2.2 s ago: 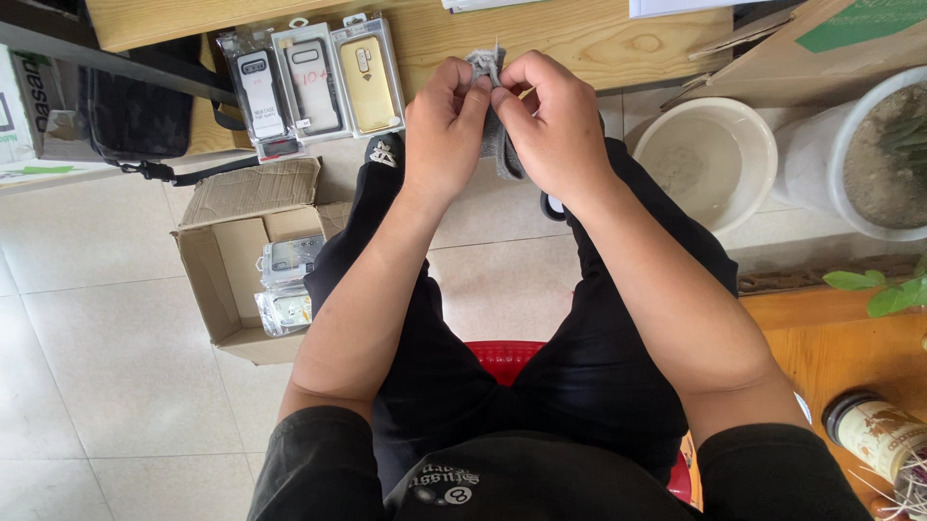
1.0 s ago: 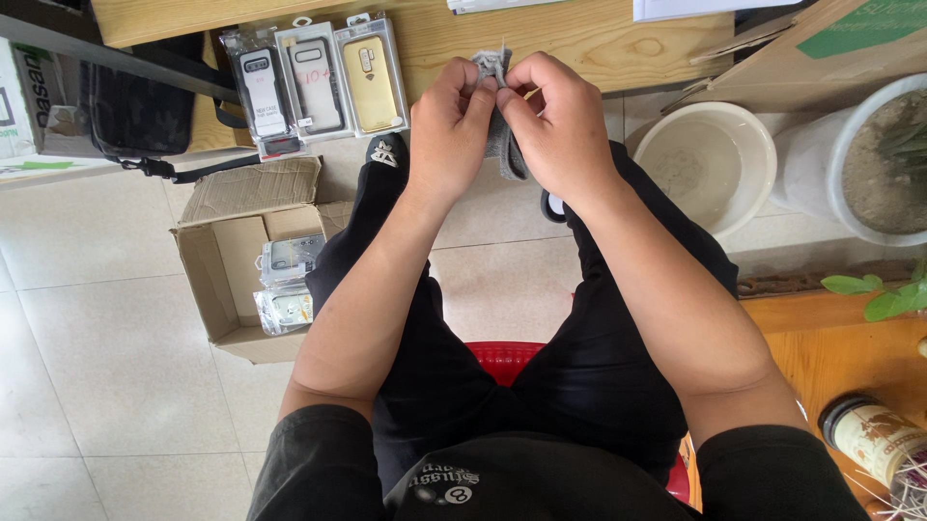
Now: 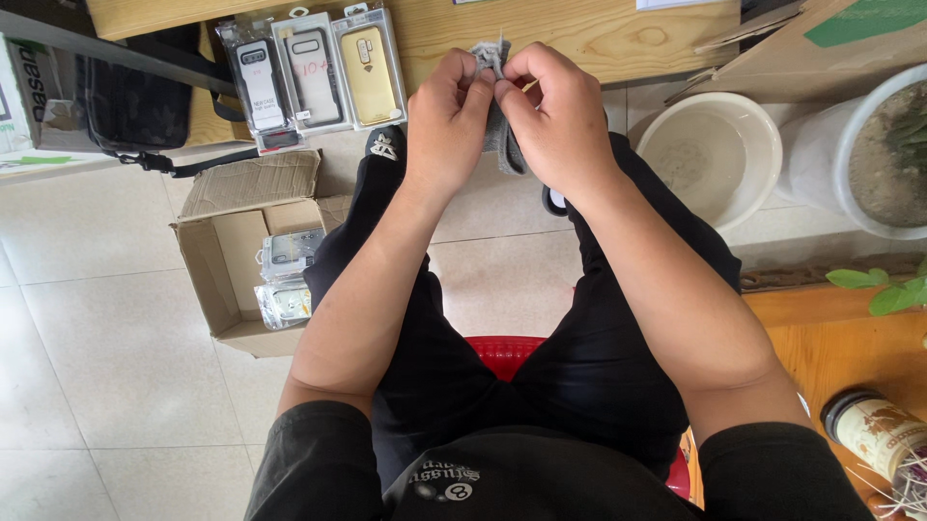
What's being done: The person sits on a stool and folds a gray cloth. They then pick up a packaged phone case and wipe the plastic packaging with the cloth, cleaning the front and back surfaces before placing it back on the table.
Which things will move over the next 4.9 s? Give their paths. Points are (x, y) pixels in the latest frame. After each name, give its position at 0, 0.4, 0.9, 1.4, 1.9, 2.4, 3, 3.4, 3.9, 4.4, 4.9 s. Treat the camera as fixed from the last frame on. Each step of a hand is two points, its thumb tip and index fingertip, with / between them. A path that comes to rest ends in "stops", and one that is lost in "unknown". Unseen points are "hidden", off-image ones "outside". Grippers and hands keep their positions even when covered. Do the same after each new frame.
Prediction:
gray cloth: (494, 104) (493, 101) (497, 99) (500, 96) (506, 81) (494, 101) (499, 124) stops
left hand: (484, 83)/(473, 104) (483, 84)/(472, 105) (486, 84)/(475, 105) (491, 75)/(474, 102) (505, 81)/(480, 110) (477, 64)/(456, 99) (485, 72)/(468, 106) stops
right hand: (505, 91)/(505, 95) (504, 93)/(505, 96) (510, 92)/(511, 98) (513, 77)/(516, 86) (526, 61)/(526, 70) (509, 80)/(512, 90) (505, 83)/(508, 94) stops

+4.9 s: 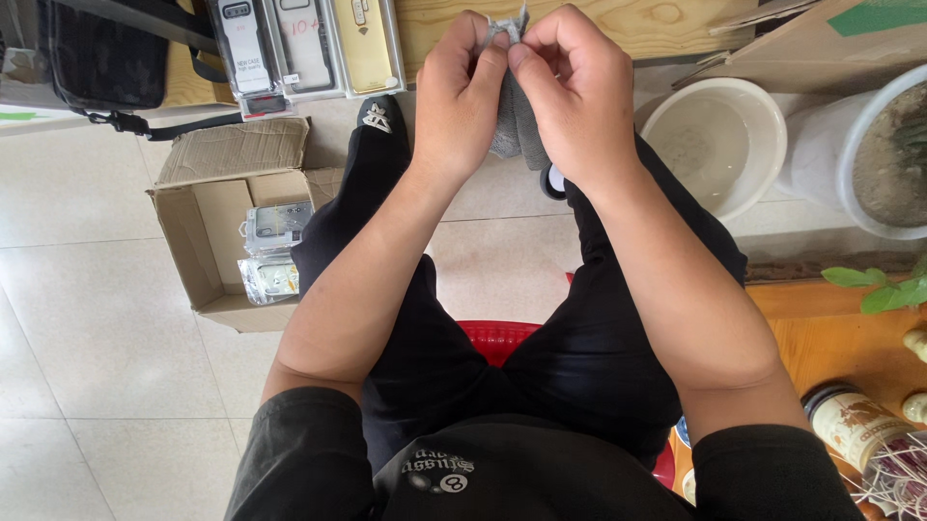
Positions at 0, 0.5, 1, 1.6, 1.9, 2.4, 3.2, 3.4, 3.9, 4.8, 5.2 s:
gray cloth: (513, 101) (511, 101) (511, 107) (512, 109) (509, 112) (512, 111) (542, 109) (504, 94) (517, 126) (537, 119) (510, 57)
left hand: (500, 47)/(481, 79) (499, 47)/(482, 81) (496, 47)/(482, 79) (490, 60)/(481, 87) (491, 49)/(484, 89) (493, 53)/(486, 90) (500, 39)/(477, 97) (489, 37)/(488, 91) (451, 33)/(436, 90) (538, 47)/(561, 92) outside/(408, 19)
right hand: (518, 55)/(526, 72) (516, 55)/(524, 73) (516, 58)/(522, 74) (515, 58)/(518, 77) (519, 56)/(518, 66) (525, 59)/(525, 69) (619, 1)/outside (520, 81)/(524, 79) outside/(576, 30) (551, 45)/(531, 78) outside/(632, 67)

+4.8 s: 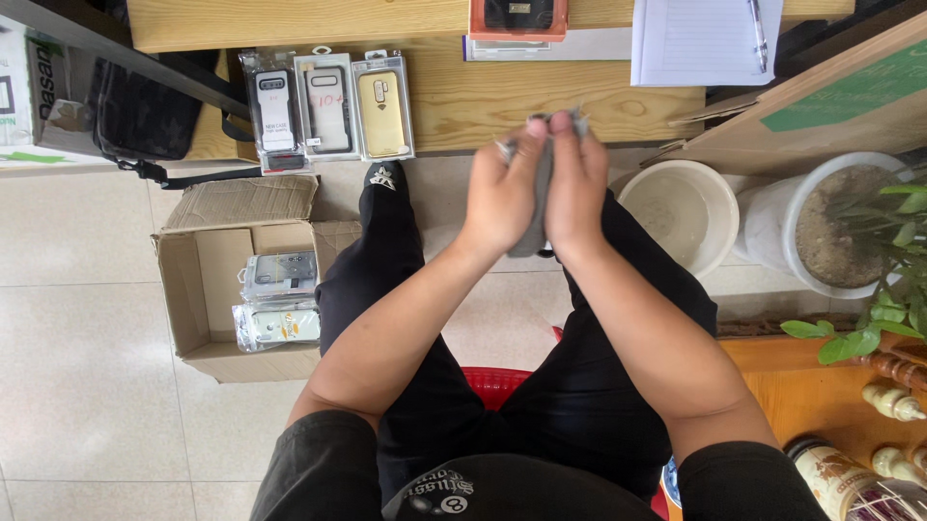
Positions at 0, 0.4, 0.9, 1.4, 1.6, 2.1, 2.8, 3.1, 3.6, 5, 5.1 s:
gray cloth: (540, 181) (518, 133) (518, 120) (515, 133) (539, 156) (524, 106) (556, 115) (561, 101) (670, 42) (517, 138) (490, 168)
packaged gold phone case: (382, 106) (382, 106) (382, 106) (382, 106) (382, 106) (382, 106) (380, 109) (389, 113) (577, 147) (494, 154) (479, 142)
left hand: (543, 127)/(560, 160) (427, 77)/(434, 101) (474, 96)/(480, 143) (501, 130)/(509, 129) (514, 140)/(503, 149) (496, 113)/(539, 107) (385, 132)/(375, 175) (399, 151)/(395, 169) (559, 195)/(552, 190) (488, 141)/(511, 94) (437, 129)/(495, 111)
right hand: (551, 126)/(535, 149) (620, 92)/(613, 146) (494, 165)/(488, 139) (542, 125)/(545, 105) (572, 99)/(552, 89) (500, 148)/(510, 136) (616, 77)/(587, 78) (618, 66)/(593, 70) (691, 51)/(686, 61) (492, 219)/(485, 133) (465, 254)/(447, 179)

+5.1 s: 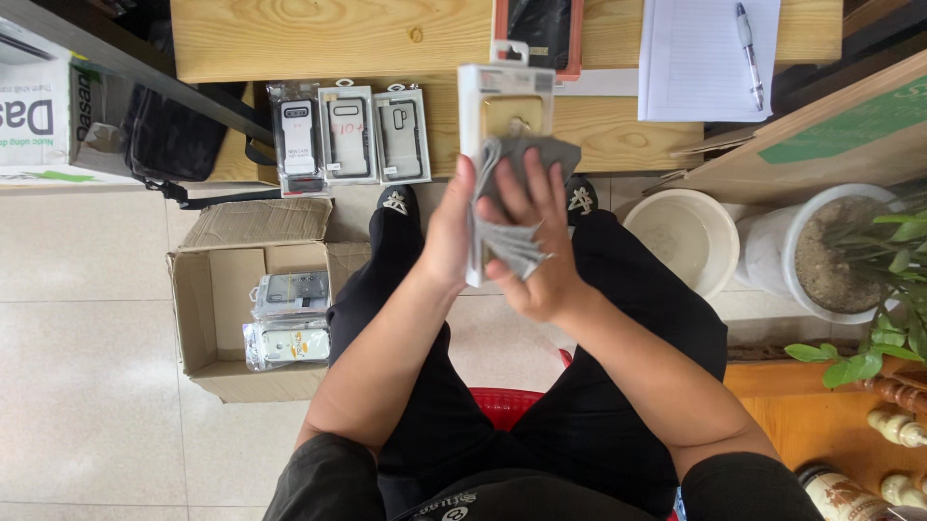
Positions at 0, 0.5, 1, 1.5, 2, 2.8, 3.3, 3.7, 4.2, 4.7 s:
gray cloth: (519, 195) (559, 185) (550, 148) (458, 232) (555, 169) (488, 223) (603, 145) (571, 167) (562, 180) (616, 194)
packaged gold phone case: (505, 171) (468, 148) (530, 202) (434, 132) (532, 210) (489, 156) (556, 217) (541, 226) (522, 219) (549, 226)
left hand: (469, 158)/(519, 142) (438, 131)/(483, 117) (512, 186)/(553, 158) (371, 127)/(457, 117) (540, 189)/(570, 161) (461, 158)/(507, 149) (562, 226)/(575, 171) (557, 222)/(563, 161) (544, 228)/(523, 148) (568, 267)/(559, 165)
right hand: (492, 275)/(478, 205) (594, 173)/(580, 165) (529, 210)/(534, 139) (453, 308)/(418, 259) (542, 214)/(544, 140) (474, 272)/(470, 201) (593, 175)/(604, 107) (565, 219)/(558, 145) (559, 228)/(540, 158) (641, 215)/(591, 188)

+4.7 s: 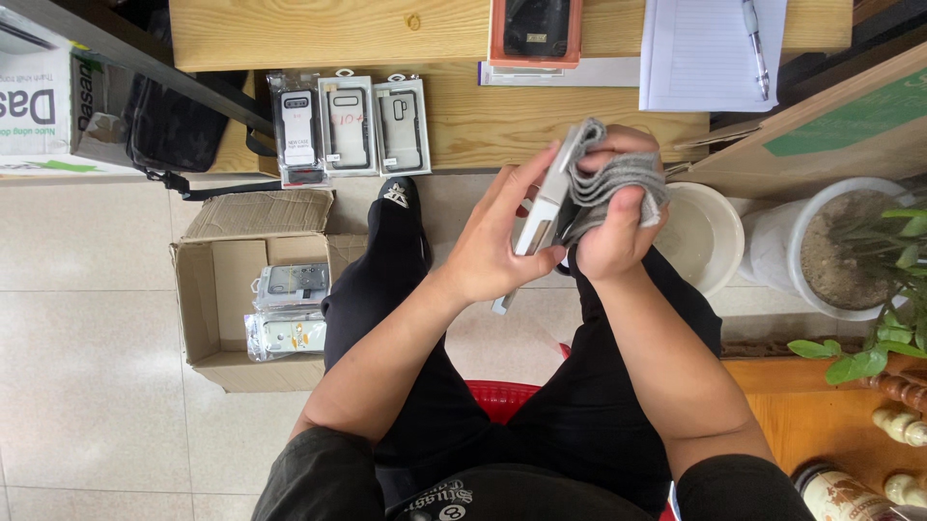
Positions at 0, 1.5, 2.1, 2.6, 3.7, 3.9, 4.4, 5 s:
gray cloth: (608, 181) (607, 156) (585, 167) (588, 204) (592, 207) (591, 195) (587, 183) (585, 189)
packaged gold phone case: (540, 214) (556, 209) (515, 170) (526, 169) (530, 174) (521, 171) (513, 179) (527, 204)
left hand: (562, 257)/(552, 152) (568, 261)/(561, 156) (542, 213)/(499, 119) (544, 217)/(506, 123) (540, 224)/(511, 133) (541, 215)/(501, 125) (548, 214)/(491, 118) (559, 228)/(526, 141)
right hand: (633, 202)/(584, 176) (651, 169)/(590, 114) (622, 166)/(601, 119) (601, 239)/(562, 158) (633, 226)/(557, 169) (648, 188)/(579, 156) (644, 160)/(566, 141) (610, 206)/(553, 155)

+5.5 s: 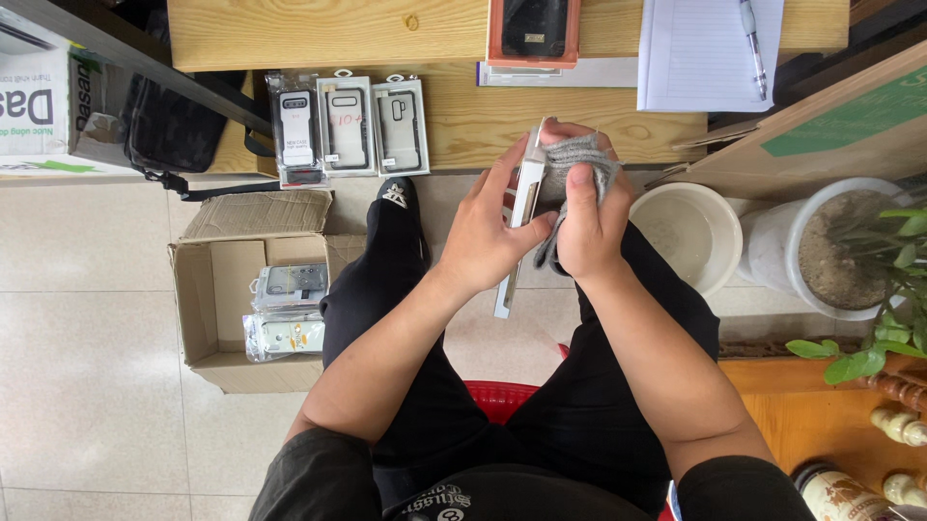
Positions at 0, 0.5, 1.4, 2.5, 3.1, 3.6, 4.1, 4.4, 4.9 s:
gray cloth: (574, 171) (568, 167) (568, 165) (563, 165) (559, 165) (555, 163) (565, 146) (546, 161) (518, 159)
packaged gold phone case: (521, 214) (524, 215) (524, 215) (523, 222) (525, 229) (527, 228) (516, 219) (476, 185) (511, 239)
left hand: (554, 223)/(522, 143) (554, 226)/(520, 142) (553, 226)/(518, 143) (558, 222)/(522, 142) (560, 220)/(523, 150) (547, 226)/(536, 192) (511, 206)/(530, 183) (422, 107)/(490, 108) (507, 152)/(558, 135)
right hand: (582, 172)/(546, 147) (579, 169)/(546, 143) (578, 170)/(544, 142) (569, 167)/(542, 144) (563, 164)/(535, 148) (554, 170)/(527, 153) (565, 145)/(548, 113) (548, 193)/(533, 172) (493, 212)/(488, 139)

